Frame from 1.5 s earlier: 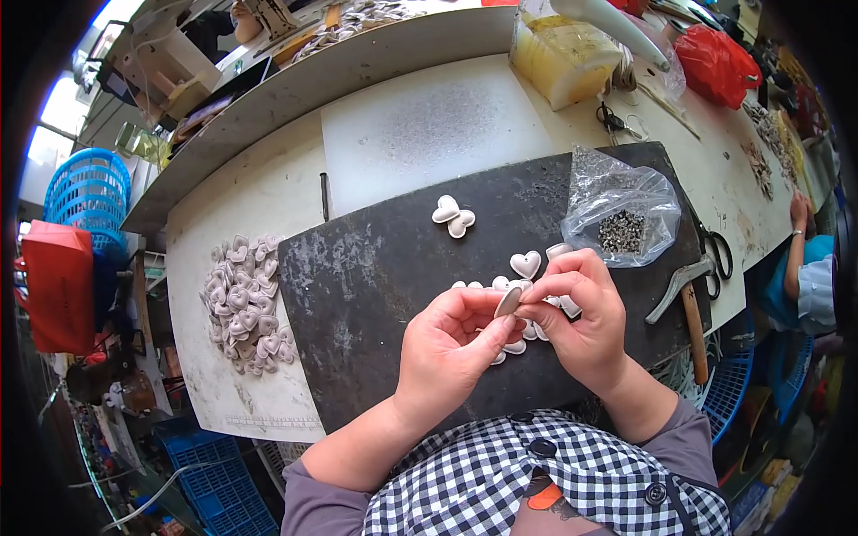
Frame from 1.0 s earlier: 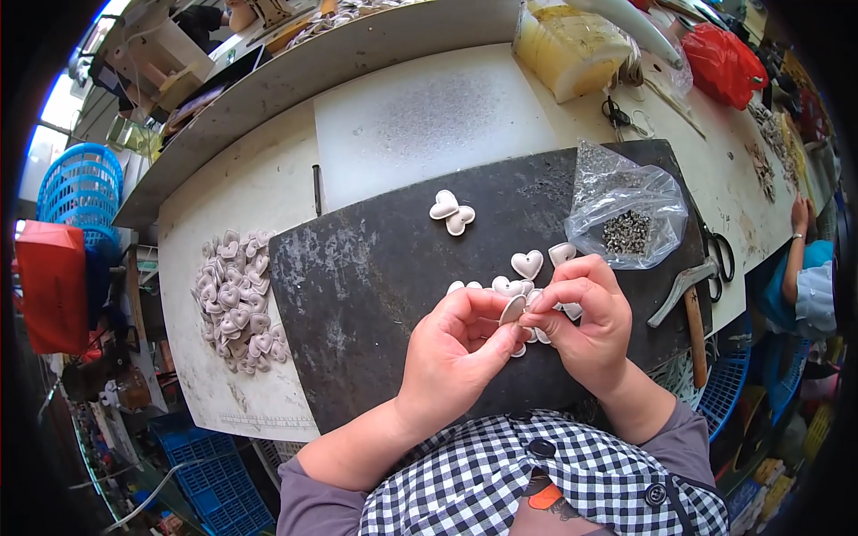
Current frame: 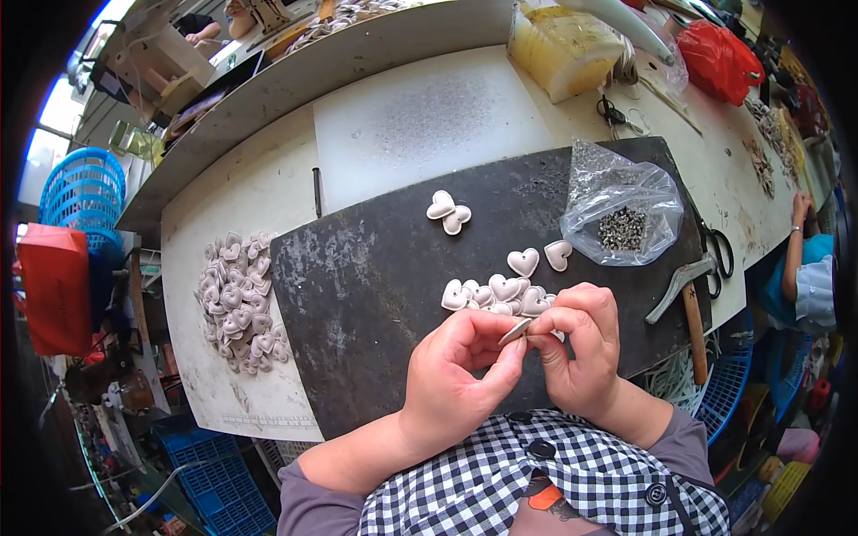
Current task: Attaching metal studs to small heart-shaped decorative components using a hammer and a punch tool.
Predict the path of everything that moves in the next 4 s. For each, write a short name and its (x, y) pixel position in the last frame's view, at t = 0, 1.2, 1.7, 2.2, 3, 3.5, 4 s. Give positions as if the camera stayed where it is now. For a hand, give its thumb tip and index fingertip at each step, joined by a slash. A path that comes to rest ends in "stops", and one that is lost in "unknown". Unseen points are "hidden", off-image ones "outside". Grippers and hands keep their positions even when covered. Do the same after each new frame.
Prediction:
pale padded heart: (516, 331) (489, 331) (436, 266) stops
pale padded heart: (440, 205) (440, 205) (440, 205) (407, 228) (503, 297) (508, 314) (509, 345)
left hand: (521, 347)/(514, 326) (483, 340)/(484, 327) (429, 247)/(434, 223) (414, 233)/(402, 218) (499, 311)/(503, 295) (512, 332)/(508, 313) (514, 355)/(510, 341)
right hand: (526, 335)/(539, 326) (540, 327)/(547, 318) (575, 235)/(583, 231) (592, 233)/(602, 223) (528, 315)/(533, 306) (524, 317)/(533, 308) (522, 349)/(529, 338)

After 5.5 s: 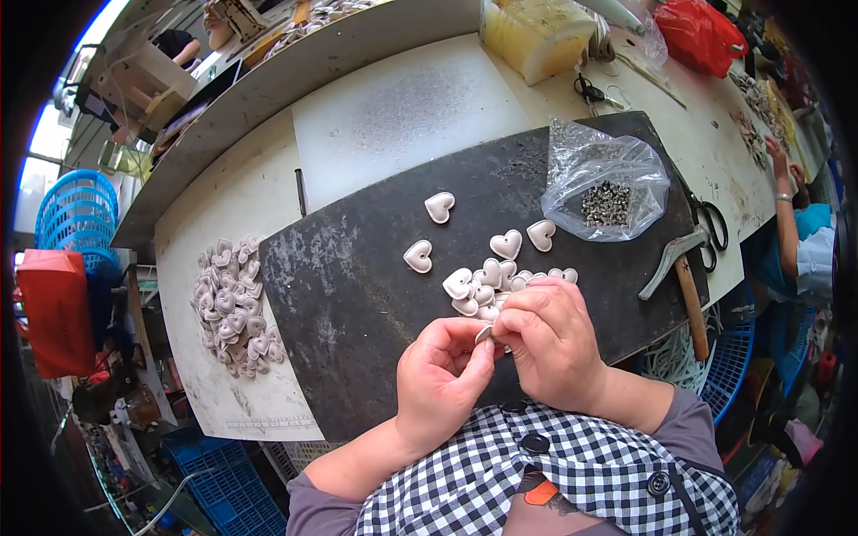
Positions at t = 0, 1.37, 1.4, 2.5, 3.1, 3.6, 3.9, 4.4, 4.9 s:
pale padded heart: (440, 206) (434, 242) (436, 249) (503, 299) (508, 330) (523, 331) (518, 333) (520, 351) (463, 299)
left hand: (491, 347)/(487, 327) (436, 250)/(435, 233) (440, 260)/(441, 239) (502, 316)/(500, 297) (510, 342)/(505, 327) (522, 346)/(519, 327) (524, 349)/(521, 331) (514, 361)/(518, 343) (453, 313)/(456, 297)
right hand: (505, 339)/(502, 325) (575, 211)/(579, 201) (574, 212)/(577, 203) (515, 309)/(522, 296) (521, 334)/(529, 323) (532, 332)/(546, 322) (531, 337)/(537, 328) (530, 345)/(541, 339) (580, 257)/(586, 251)

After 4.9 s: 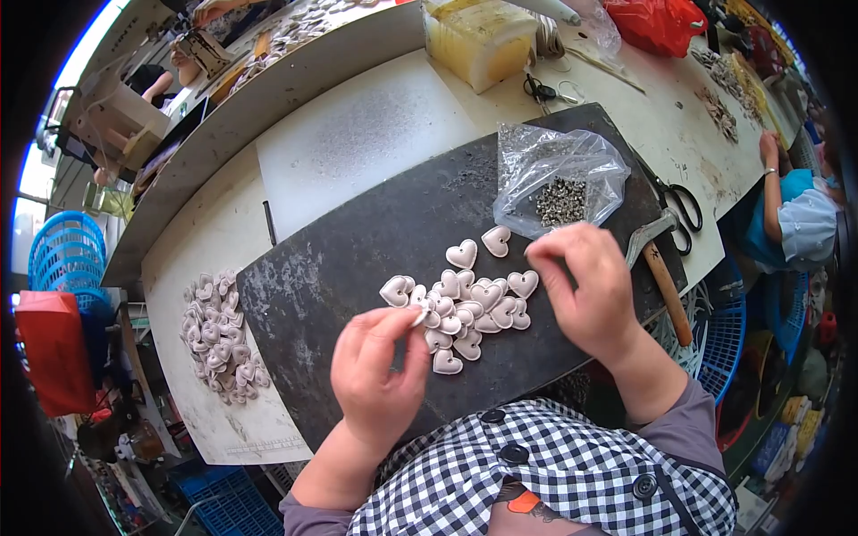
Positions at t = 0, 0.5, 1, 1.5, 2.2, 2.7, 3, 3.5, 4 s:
dark metal punch: hidden hidden hidden hidden hidden hidden hidden (414, 319) (444, 289)
left hand: (417, 326)/(415, 311) (443, 336)/(436, 291) (460, 319)/(421, 257) (245, 317)/(240, 318) (222, 254)/(220, 250) (437, 357)/(439, 328) (466, 292)/(479, 255) (437, 310)/(424, 286) (452, 300)/(451, 264)
right hand: (538, 259)/(542, 252) (529, 209)/(535, 208) (636, 340)/(631, 326) (607, 348)/(608, 337) (534, 364)/(530, 351) (522, 323)/(527, 295) (495, 287)/(492, 255) (525, 274)/(530, 254) (514, 309)/(513, 289)

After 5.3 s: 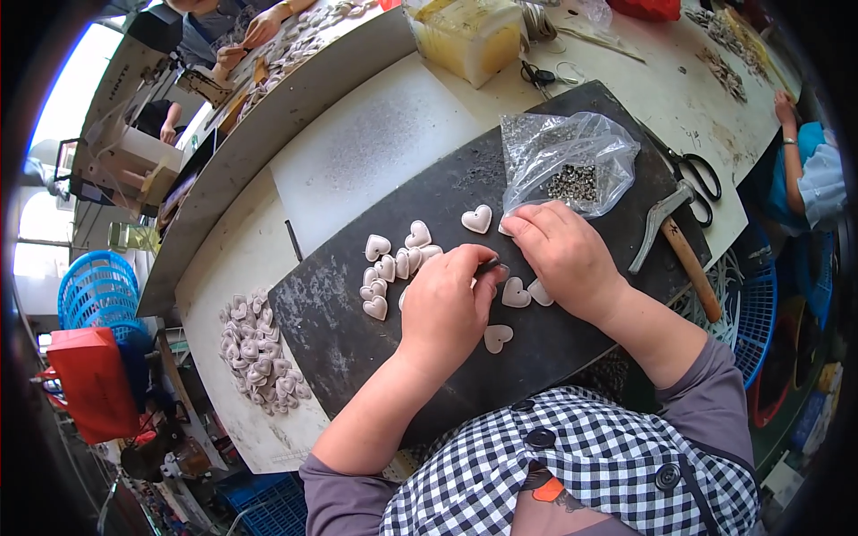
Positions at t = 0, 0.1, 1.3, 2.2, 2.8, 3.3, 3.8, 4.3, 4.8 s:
dark metal punch: (484, 268) (478, 263) (452, 220) (525, 310) (527, 314) (547, 279) (562, 286) (553, 273) (569, 285)
pale padded heart: (507, 225) (507, 223) (541, 253) (574, 281) (580, 291) stops
left hand: (498, 273)/(488, 259) (496, 267)/(482, 252) (445, 228)/(454, 207) (550, 316)/(560, 299) (546, 314)/(555, 300) (556, 285)/(558, 275) (552, 285)/(566, 277) (560, 282)/(561, 273) (552, 289)/(574, 281)
right hand: (528, 249)/(514, 223) (531, 245)/(517, 222) (556, 268)/(554, 248) (594, 293)/(592, 277) (586, 317)/(588, 285) (577, 336)/(579, 292) (573, 340)/(576, 297) (573, 338)/(575, 297) (681, 283)/(690, 250)

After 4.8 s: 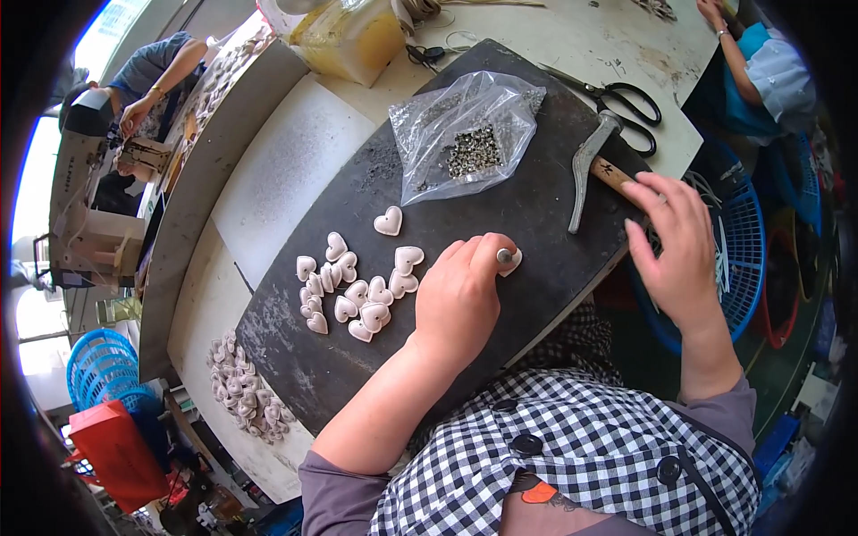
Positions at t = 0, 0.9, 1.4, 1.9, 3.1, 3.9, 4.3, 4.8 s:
hammer with wooden handle: (630, 189) (644, 296) (595, 259) (593, 256) (564, 285) (564, 290) (582, 271) (579, 266)
dark metal punch: (504, 256) (469, 239) (449, 229) (408, 260) (469, 276) (446, 258) (487, 272) (448, 265)
pale padded heart: (512, 263) (512, 263) (512, 263) (507, 262) (488, 231) stops
pale padded heart: hidden hidden hidden (466, 271) (485, 283) (469, 272) stops
left hand: (488, 265)/(506, 251) (509, 265)/(507, 254) (475, 233)/(469, 228) (426, 264)/(423, 259) (462, 280)/(469, 272) (463, 266)/(460, 260) (468, 278)/(483, 263) (463, 274)/(453, 266)
right hand: (638, 225)/(637, 186) (644, 321)/(652, 284) (618, 297)/(629, 275) (614, 297)/(623, 278) (587, 323)/(603, 303) (581, 325)/(599, 312) (600, 313)/(607, 293) (596, 306)/(606, 280)

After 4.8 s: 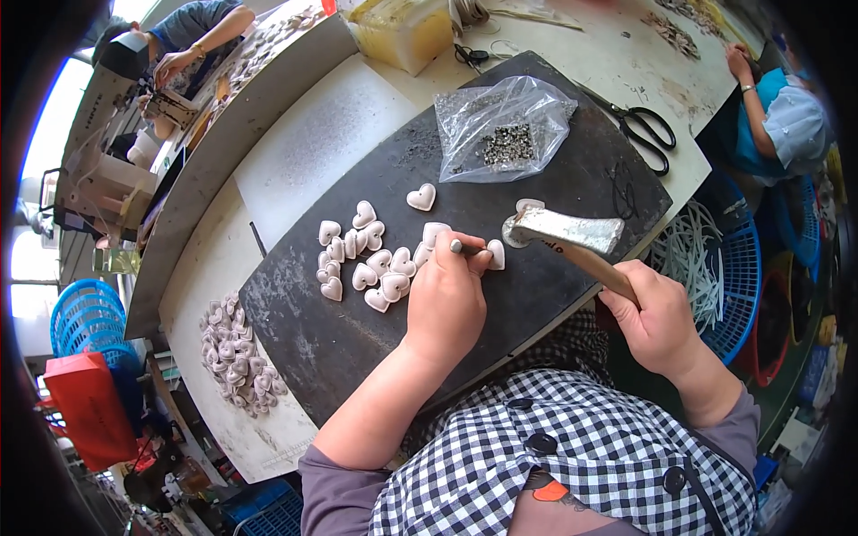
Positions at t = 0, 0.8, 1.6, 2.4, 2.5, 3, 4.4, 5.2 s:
hammer with wooden handle: (589, 261) (571, 262) (564, 247) (543, 247) (547, 248) (555, 265) (549, 242) (553, 238)
dark metal punch: (468, 248) (403, 272) (426, 251) (444, 232) (460, 228) (459, 248) (434, 243) (440, 231)
pale padded heart: hidden (459, 251) (459, 251) (469, 251) (471, 251) (476, 251) stops
pale padded heart: (436, 233) (436, 233) (436, 233) (436, 233) (436, 233) (436, 233) (436, 233) (468, 239)
left hand: (480, 258)/(473, 249) (419, 268)/(417, 259) (442, 255)/(443, 247) (451, 248)/(452, 235) (458, 247)/(459, 235) (460, 249)/(462, 242) (451, 249)/(445, 247) (456, 239)/(444, 240)
right hand: (603, 297)/(614, 274) (593, 300)/(605, 285) (591, 284)/(603, 273) (573, 285)/(587, 269) (580, 284)/(594, 267) (573, 298)/(591, 282) (576, 278)/(587, 262) (579, 276)/(588, 263)

